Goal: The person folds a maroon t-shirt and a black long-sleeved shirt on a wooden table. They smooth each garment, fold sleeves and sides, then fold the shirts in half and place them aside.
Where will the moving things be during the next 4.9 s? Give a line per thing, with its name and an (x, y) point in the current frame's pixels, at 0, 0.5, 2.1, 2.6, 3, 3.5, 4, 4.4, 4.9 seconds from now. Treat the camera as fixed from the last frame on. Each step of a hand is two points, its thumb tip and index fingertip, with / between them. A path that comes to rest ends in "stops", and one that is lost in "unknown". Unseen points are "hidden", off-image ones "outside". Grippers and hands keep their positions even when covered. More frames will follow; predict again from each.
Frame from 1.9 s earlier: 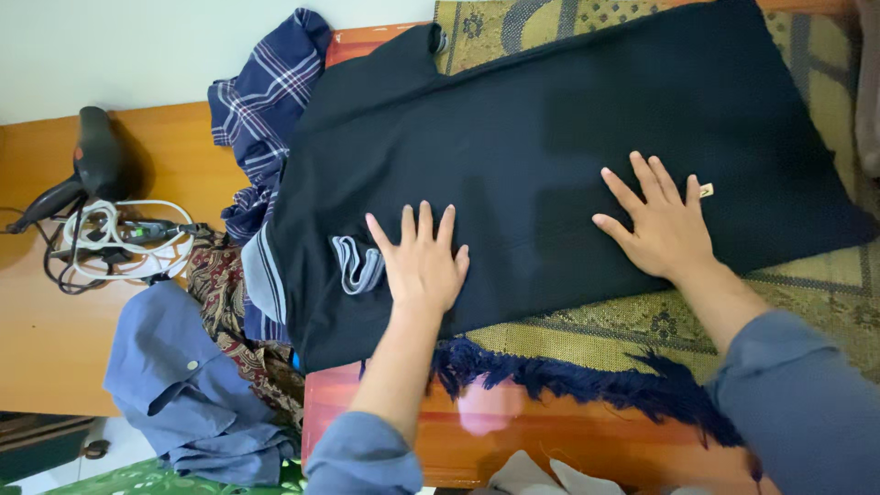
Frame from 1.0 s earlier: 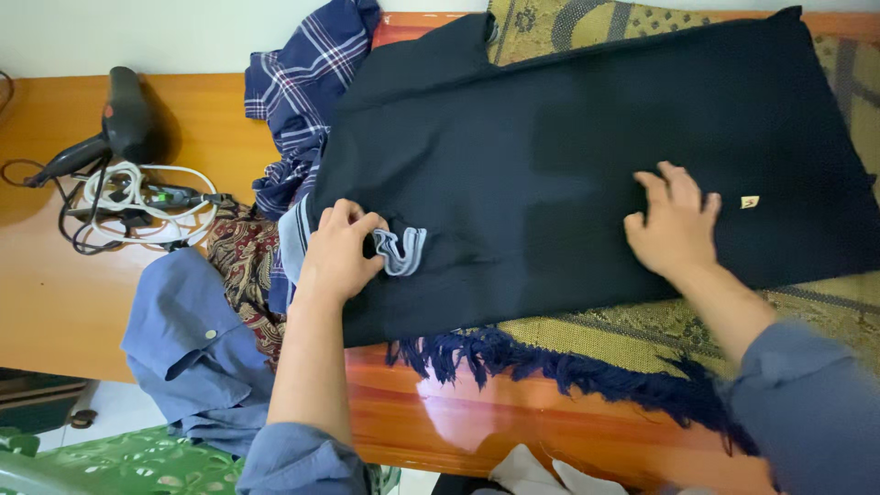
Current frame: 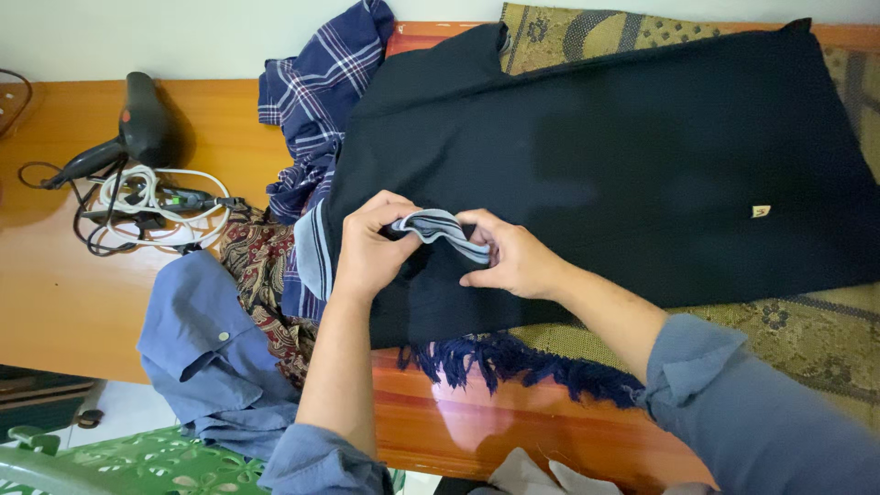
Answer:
black polo shirt with striped cuffs: (586, 195) (587, 190) (577, 199) (621, 245) (624, 253) (621, 245) stops
left hand: (423, 234)/(427, 214) (368, 243)/(382, 236) (370, 287)/(327, 253) (401, 332)/(406, 322) (368, 316)/(343, 291) (512, 229)/(486, 175) unknown
right hand: (466, 283)/(464, 242) (506, 243)/(502, 242) (828, 246)/(866, 248) (854, 263)/outside unknown

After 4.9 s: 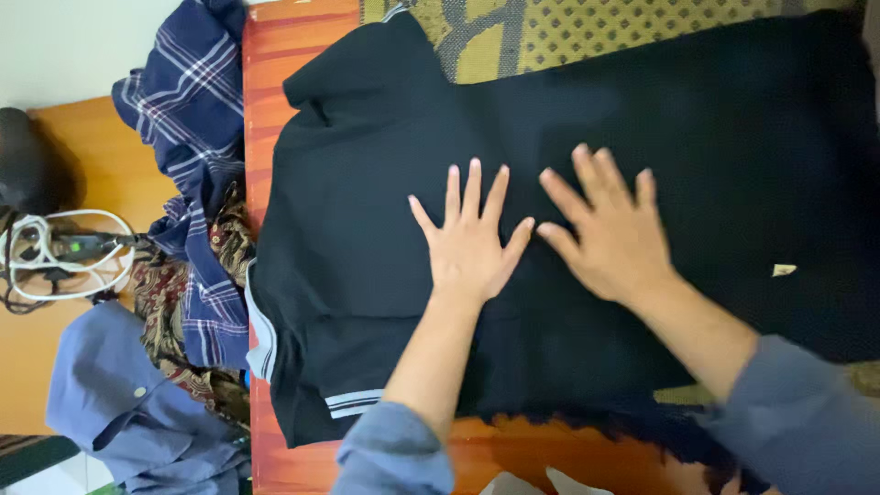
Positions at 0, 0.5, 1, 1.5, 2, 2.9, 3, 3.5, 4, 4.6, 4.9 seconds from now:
black polo shirt with striped cuffs: (553, 241) (553, 241) (553, 241) (553, 241) (553, 241) (561, 263) (569, 272) (572, 281) (570, 274) (568, 275) (570, 283)
left hand: (528, 220)/(498, 162) (526, 227)/(499, 170) (525, 226)/(496, 168) (411, 205)/(369, 159) (351, 188)/(293, 163) (311, 187)/(299, 164) (266, 177)/(283, 177) (322, 277)/(305, 252) (317, 264)/(307, 266) (317, 254)/(312, 262) (317, 252)/(312, 261)
right hand: (544, 232)/(551, 172) (671, 195)/(695, 134) (728, 178)/(769, 108) (735, 147)/(765, 85) (780, 85)/(768, 41) (822, 106)/(842, 95) (827, 131)/(850, 120) outside (779, 231)/(791, 184) (488, 261)/(484, 206) (452, 272)/(428, 221)

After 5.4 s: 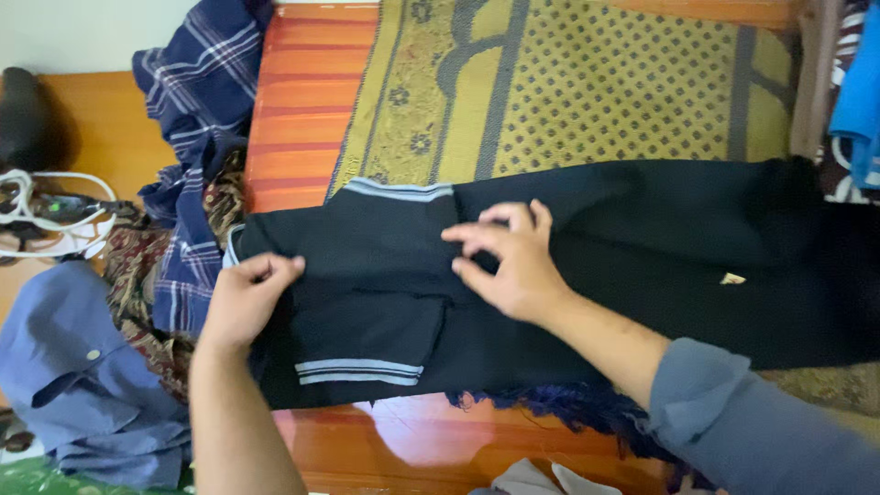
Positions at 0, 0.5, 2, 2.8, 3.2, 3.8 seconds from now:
left hand: (304, 261)/(301, 276) (313, 320)/(293, 310) (292, 216)/(263, 193) (429, 237)/(395, 191) unknown
right hand: (462, 268)/(455, 241) (475, 294)/(460, 265) (725, 234)/(765, 198) (840, 196)/(865, 207) (838, 212)/(858, 212) (806, 248)/(867, 267)

